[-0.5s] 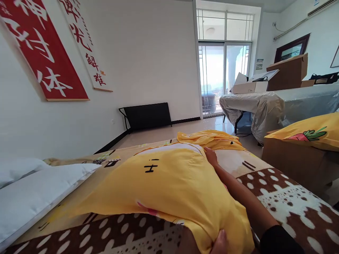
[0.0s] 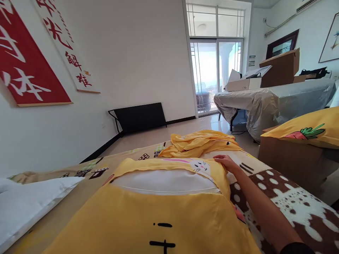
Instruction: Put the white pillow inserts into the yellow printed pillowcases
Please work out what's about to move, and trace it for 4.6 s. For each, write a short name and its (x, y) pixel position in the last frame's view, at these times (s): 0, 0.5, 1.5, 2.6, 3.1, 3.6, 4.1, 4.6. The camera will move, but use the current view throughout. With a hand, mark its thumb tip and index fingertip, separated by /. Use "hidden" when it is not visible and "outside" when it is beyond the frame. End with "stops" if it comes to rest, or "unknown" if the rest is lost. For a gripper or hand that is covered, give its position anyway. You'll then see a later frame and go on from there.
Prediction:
yellow bunny-print pillowcase: (154, 212) (158, 198) (144, 210) (155, 201) (157, 199) (159, 199) (159, 199) (157, 201)
right hand: (213, 160)/(213, 160) (214, 161)/(214, 163) (221, 164)/(217, 164) (227, 164)/(222, 162) (226, 164)/(222, 162) (225, 164)/(220, 162) (224, 164)/(219, 161) (220, 164)/(218, 160)

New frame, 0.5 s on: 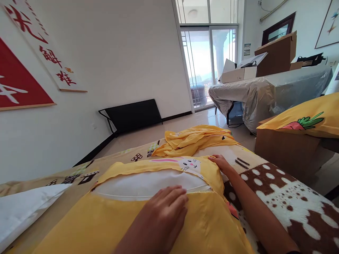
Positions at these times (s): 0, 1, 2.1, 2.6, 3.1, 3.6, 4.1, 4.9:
yellow bunny-print pillowcase: (143, 208) (127, 223) (144, 208) (146, 205) (148, 205) (147, 206) (146, 208) (146, 210)
white pillow insert: (148, 185) (144, 189) (151, 188) (153, 185) (153, 186) (152, 188) (149, 190) (150, 193)
left hand: (185, 204)/(192, 196) (205, 192)/(207, 177) (209, 166)/(211, 159) (215, 167)/(214, 160) (212, 167)/(210, 163) (215, 167)/(219, 162) (214, 170)/(217, 162) (215, 166)/(216, 160)
right hand: (208, 159)/(208, 161) (213, 163)/(210, 163) (221, 162)/(216, 160) (220, 162)/(215, 160) (219, 162)/(214, 160) (217, 163)/(212, 159) (213, 163)/(211, 159) (213, 165)/(208, 160)

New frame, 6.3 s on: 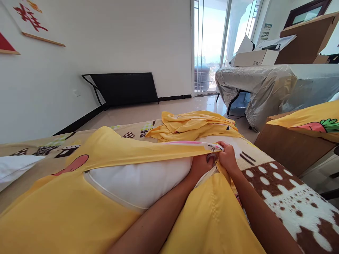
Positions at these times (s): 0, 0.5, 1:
left hand: (212, 157)/(218, 149) (211, 154)/(211, 149) (212, 152)/(211, 147)

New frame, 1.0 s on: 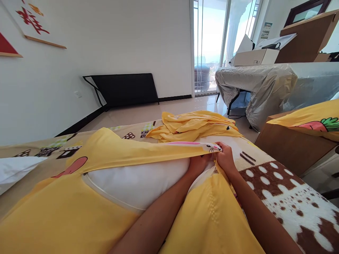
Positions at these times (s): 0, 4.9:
yellow bunny-print pillowcase: (135, 198) (80, 128)

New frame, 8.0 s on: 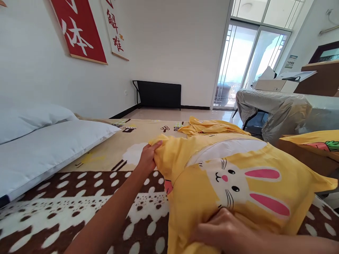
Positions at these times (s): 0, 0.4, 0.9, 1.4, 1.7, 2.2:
yellow bunny-print pillowcase: (236, 187) (240, 172) (248, 171) (242, 170) (244, 165) (248, 162)
white pillow insert: (225, 150) (231, 133) (236, 132) (228, 136) (237, 132) (246, 129)
left hand: (166, 142)/(163, 142) (195, 139)/(197, 135) (203, 151)/(205, 149) (194, 157)/(188, 149) (196, 160)/(190, 145) (186, 149)/(188, 151)
right hand: (200, 249)/(192, 247) (220, 160)/(211, 166) (210, 153)/(204, 162) (201, 157)/(197, 161) (200, 148)/(196, 149) (201, 142)/(194, 134)

